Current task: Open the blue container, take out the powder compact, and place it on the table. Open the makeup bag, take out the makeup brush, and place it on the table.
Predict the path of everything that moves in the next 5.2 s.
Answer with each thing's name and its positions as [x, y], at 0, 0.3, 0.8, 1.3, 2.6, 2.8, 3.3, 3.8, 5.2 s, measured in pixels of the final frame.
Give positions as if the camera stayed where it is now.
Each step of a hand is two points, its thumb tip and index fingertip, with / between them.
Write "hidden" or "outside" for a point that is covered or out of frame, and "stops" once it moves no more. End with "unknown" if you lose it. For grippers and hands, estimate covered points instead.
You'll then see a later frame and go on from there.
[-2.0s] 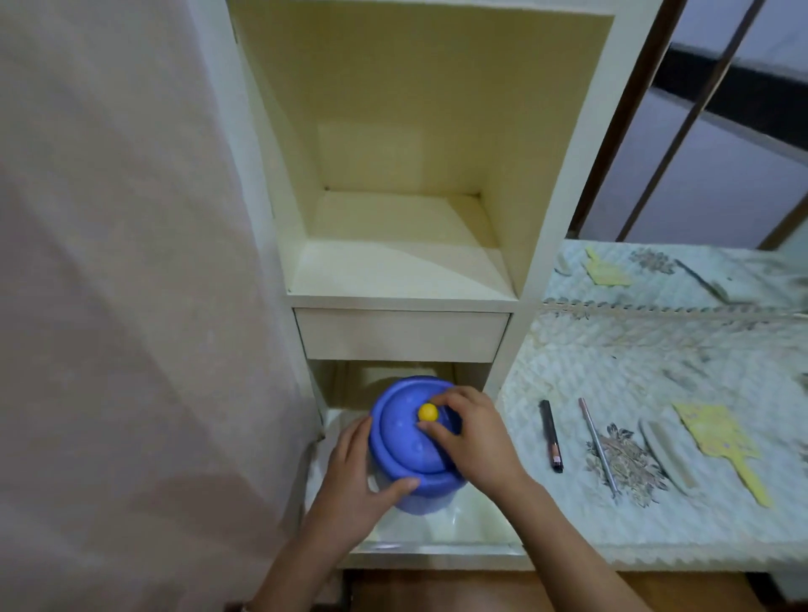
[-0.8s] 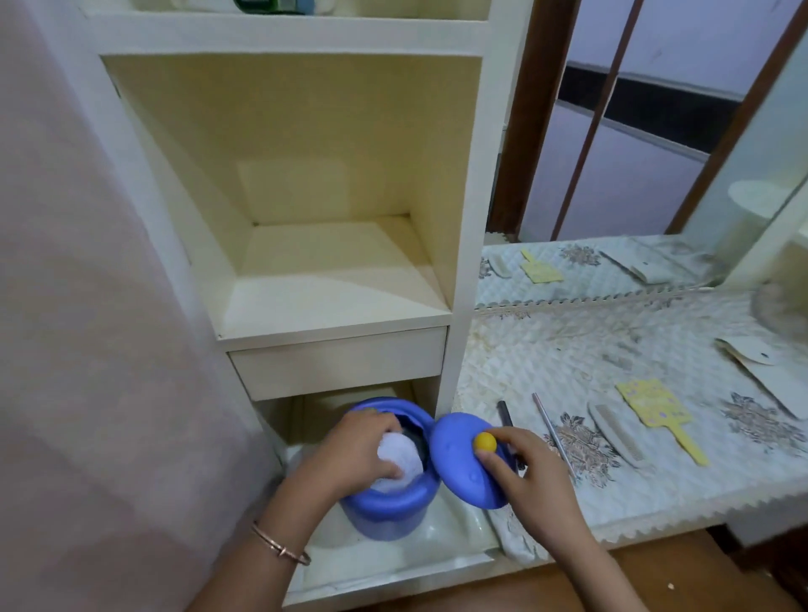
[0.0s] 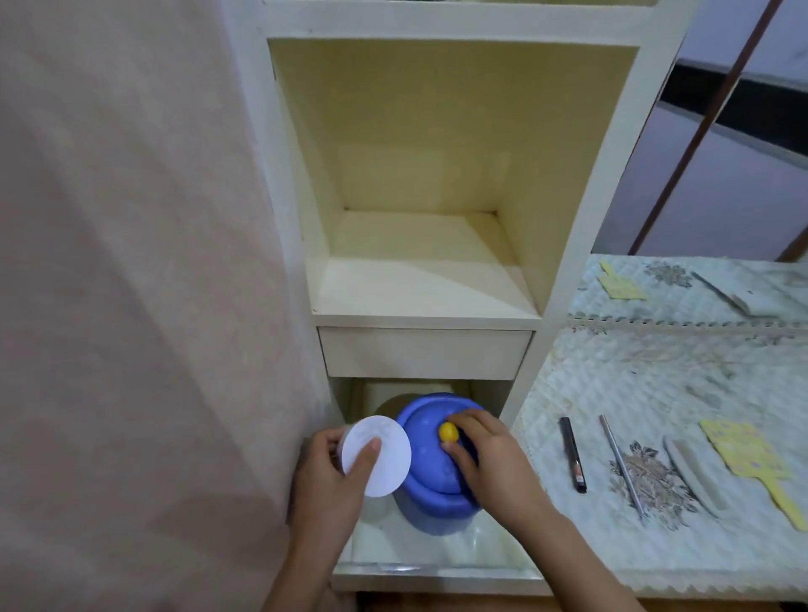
blue container lid with yellow knob: [441, 445] [443, 445] [390, 443] [390, 443] hidden hidden hidden hidden hidden
round white powder compact: [376, 456] [396, 449] [715, 608] outside outside outside outside outside outside
left hand: [375, 441]/[354, 440] [402, 437]/[378, 424] [649, 584]/[634, 543] outside outside outside outside outside outside
right hand: [446, 433]/[442, 420] [459, 452]/[465, 413] outside outside outside outside outside outside outside

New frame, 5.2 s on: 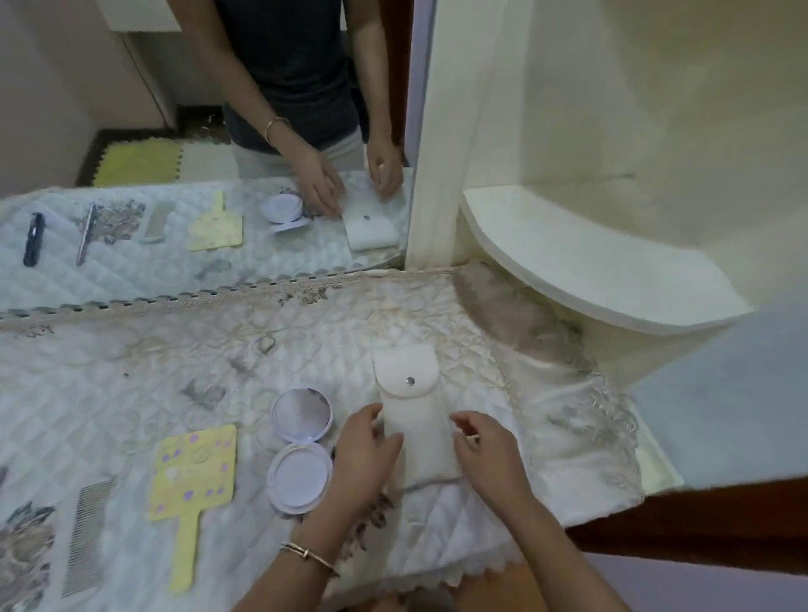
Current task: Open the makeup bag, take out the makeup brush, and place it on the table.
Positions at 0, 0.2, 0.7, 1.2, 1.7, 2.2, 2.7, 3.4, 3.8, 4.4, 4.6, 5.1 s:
white makeup pouch with snap flap: [415, 416] [417, 415] [418, 423] [397, 449] [377, 479] [277, 481] [296, 498] [333, 480] [272, 501] [359, 489] [379, 470] [422, 471]
silver makeup brush with wide head: hidden hidden hidden hidden hidden [420, 385] [360, 426] stops
thin silver makeup brush: hidden hidden hidden hidden hidden [426, 386] [374, 435] stops
silver makeup brush with small dark head: hidden hidden hidden hidden hidden hidden hidden [434, 370] [396, 452] [390, 439] [388, 434] [383, 424]
left hand: [398, 429]/[386, 402] [409, 405]/[378, 385] [411, 396]/[401, 386] [404, 448]/[390, 418] [372, 474]/[371, 443] [271, 478]/[255, 452] [286, 501]/[268, 469] [323, 471]/[309, 450] [252, 494]/[236, 481] [344, 464]/[353, 445] [367, 445]/[378, 430] [411, 449]/[421, 437]
right hand: [457, 429]/[449, 413] [453, 388]/[438, 364] [435, 374]/[420, 369] [430, 326]/[433, 292] [396, 394]/[410, 386] [445, 314]/[455, 315] [319, 383]/[312, 379] [467, 310]/[472, 308] [388, 382]/[384, 378] [351, 383]/[342, 391] [387, 414]/[371, 410] [413, 424]/[425, 380]

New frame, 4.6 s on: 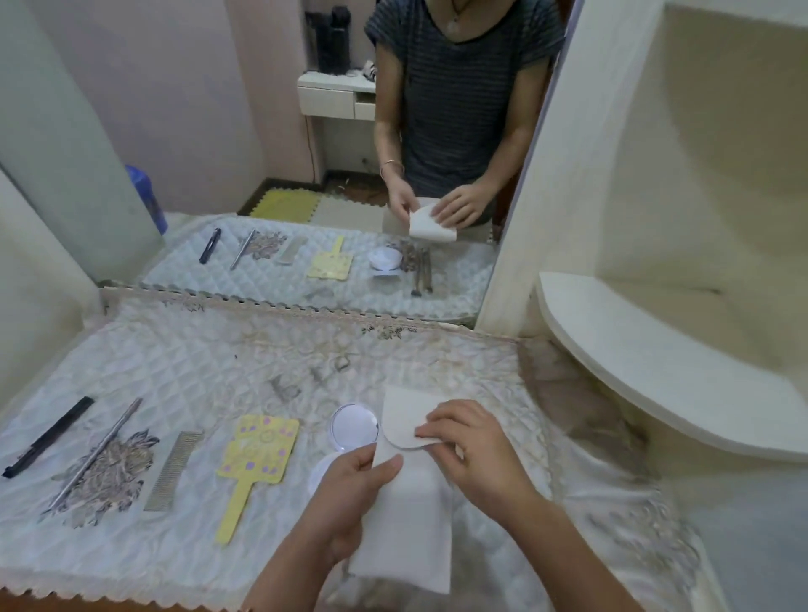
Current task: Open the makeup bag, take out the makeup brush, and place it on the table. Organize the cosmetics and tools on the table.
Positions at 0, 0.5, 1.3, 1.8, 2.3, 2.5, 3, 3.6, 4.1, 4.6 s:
white makeup pouch with snap flap: [408, 492] [452, 509] [482, 495] [315, 440] stops
slim silver cosmetic pencil: [93, 456] [93, 456] [93, 456] [93, 456] [93, 456] [96, 435] [70, 413] [33, 403] outside [38, 436]
short silver pencil cap: hidden hidden hidden hidden hidden hidden hidden hidden [204, 303] [143, 450]
left hand: [403, 464]/[416, 456] [440, 487]/[452, 479] [423, 545]/[420, 506] [356, 511]/[358, 495] [63, 479]/[76, 462] [89, 451]/[90, 439] [78, 428]/[83, 428] [80, 431]/[65, 430] [14, 478]/outside [119, 457]/[107, 456]
right hand: [428, 441]/[414, 434] [448, 460]/[468, 427] [470, 467]/[512, 436] [460, 458]/[462, 443] [204, 481]/[197, 475] [159, 462]/[159, 450] [120, 388]/[120, 391] [111, 374]/[101, 383] [219, 289]/[205, 292] [142, 427]/[142, 428]

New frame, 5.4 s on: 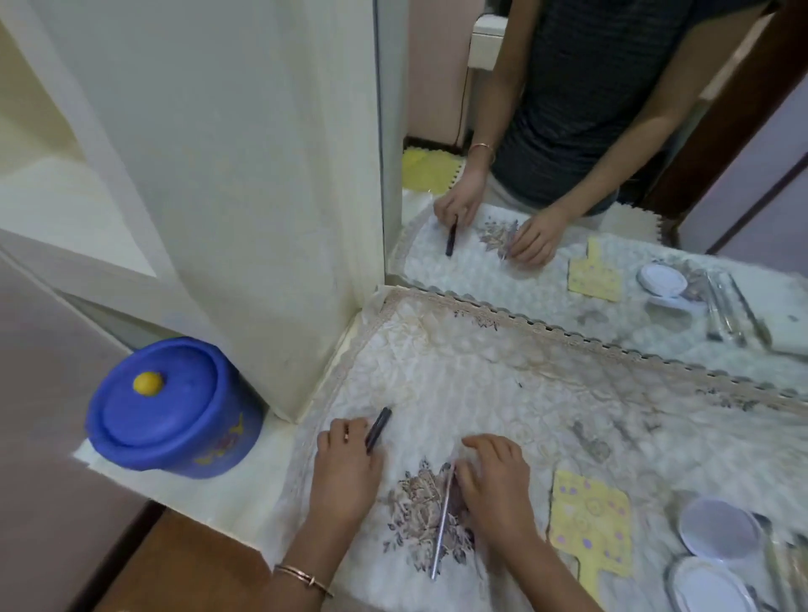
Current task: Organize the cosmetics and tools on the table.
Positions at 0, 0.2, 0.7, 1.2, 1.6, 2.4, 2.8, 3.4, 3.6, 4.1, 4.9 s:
black cosmetic pen: [375, 433] [372, 436] [398, 444] [386, 485] [400, 487] [415, 480] stops
white comb: [496, 518] [496, 518] [496, 518] [496, 518] [496, 518] [496, 518] [496, 518] [470, 486] [464, 506] [474, 505] [474, 505]
yellow hand mirror: [591, 525] [591, 525] [591, 525] [591, 525] [591, 525] [591, 525] [591, 525] [591, 525] [591, 525] [544, 507] [523, 515]
left hand: [376, 441]/[367, 418] [370, 442]/[364, 443] [380, 454]/[388, 443] [402, 493]/[391, 481] [399, 482]/[391, 452] [425, 486]/[425, 450] [430, 486]/[431, 451] [429, 493]/[434, 446] [428, 493]/[432, 446] [447, 520]/[444, 489] [484, 555]/[482, 505]
right hand: [460, 455]/[458, 447] [409, 429]/[414, 423] [427, 417]/[425, 426] [414, 474]/[428, 465] [428, 474]/[434, 463] [459, 484]/[460, 474] [464, 490]/[463, 491] [461, 487]/[482, 452] [484, 506]/[495, 481] [526, 516]/[514, 519] [570, 544]/[585, 522]

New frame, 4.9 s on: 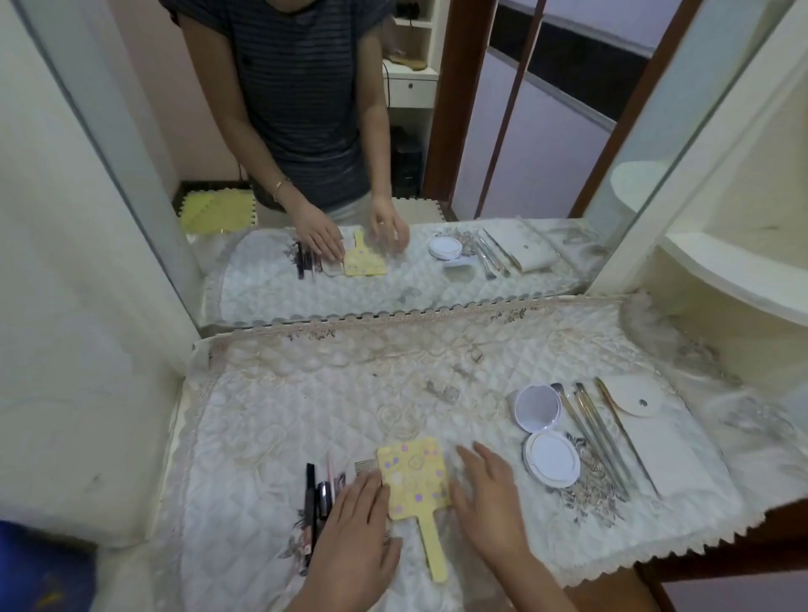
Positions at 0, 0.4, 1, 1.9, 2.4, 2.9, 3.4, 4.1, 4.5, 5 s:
round white powder compact: [549, 448] [544, 446] [472, 461] stops
silver makeup brush with wide head: [586, 435] [586, 435] [586, 435] [581, 427] [574, 431] [514, 475] [502, 435] stops
thin silver makeup brush: [600, 445] [600, 445] [600, 445] [600, 445] [600, 445] [600, 445] [600, 445] [591, 421] [563, 440] [538, 459]
silver makeup brush with small dark head: [607, 438] [607, 438] [607, 438] [610, 420] [623, 408] [567, 452] [565, 446] [561, 434] stops
left hand: [396, 536]/[380, 495] [437, 501]/[422, 481] [437, 513]/[420, 476] [599, 433]/[600, 428] [580, 436]/[592, 434] [515, 486]/[514, 472] [506, 472]/[510, 442] [529, 461]/[512, 444] [536, 472]/[514, 473] [535, 469]/[508, 465]
right hand: [452, 479]/[459, 456] [529, 474]/[552, 431] [462, 499]/[476, 464] [603, 424]/[597, 413] [607, 418]/[601, 408] [541, 470]/[554, 456] [535, 463]/[546, 449] [579, 443]/[572, 431] [569, 450]/[563, 435] [543, 462]/[528, 443]

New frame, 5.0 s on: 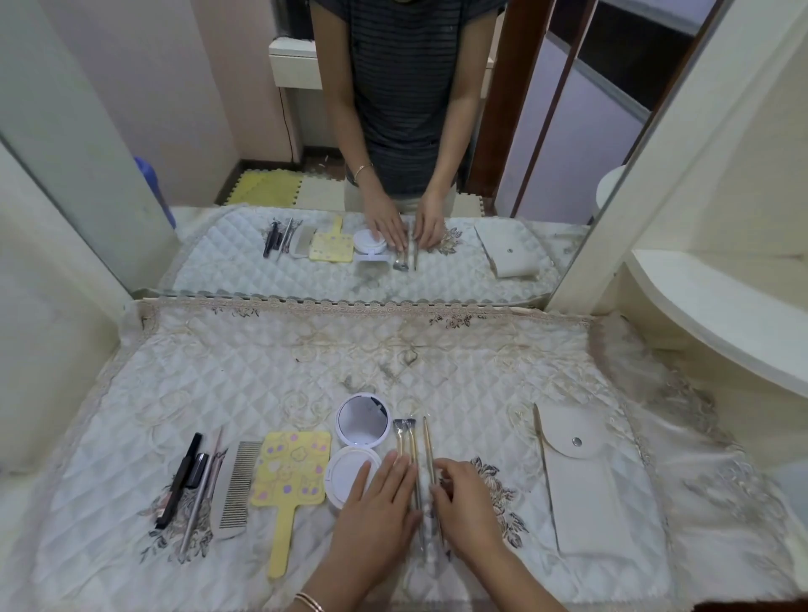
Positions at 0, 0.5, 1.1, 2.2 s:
white makeup pouch with snap flap: [583, 478] [583, 478] [531, 464] [467, 468]
left hand: [413, 487]/[405, 477] [425, 507]/[413, 479] [431, 515]/[418, 484] [424, 546]/[411, 515]
right hand: [432, 481]/[427, 458] [472, 473]/[474, 454] [507, 480]/[541, 436] [434, 489]/[483, 439]

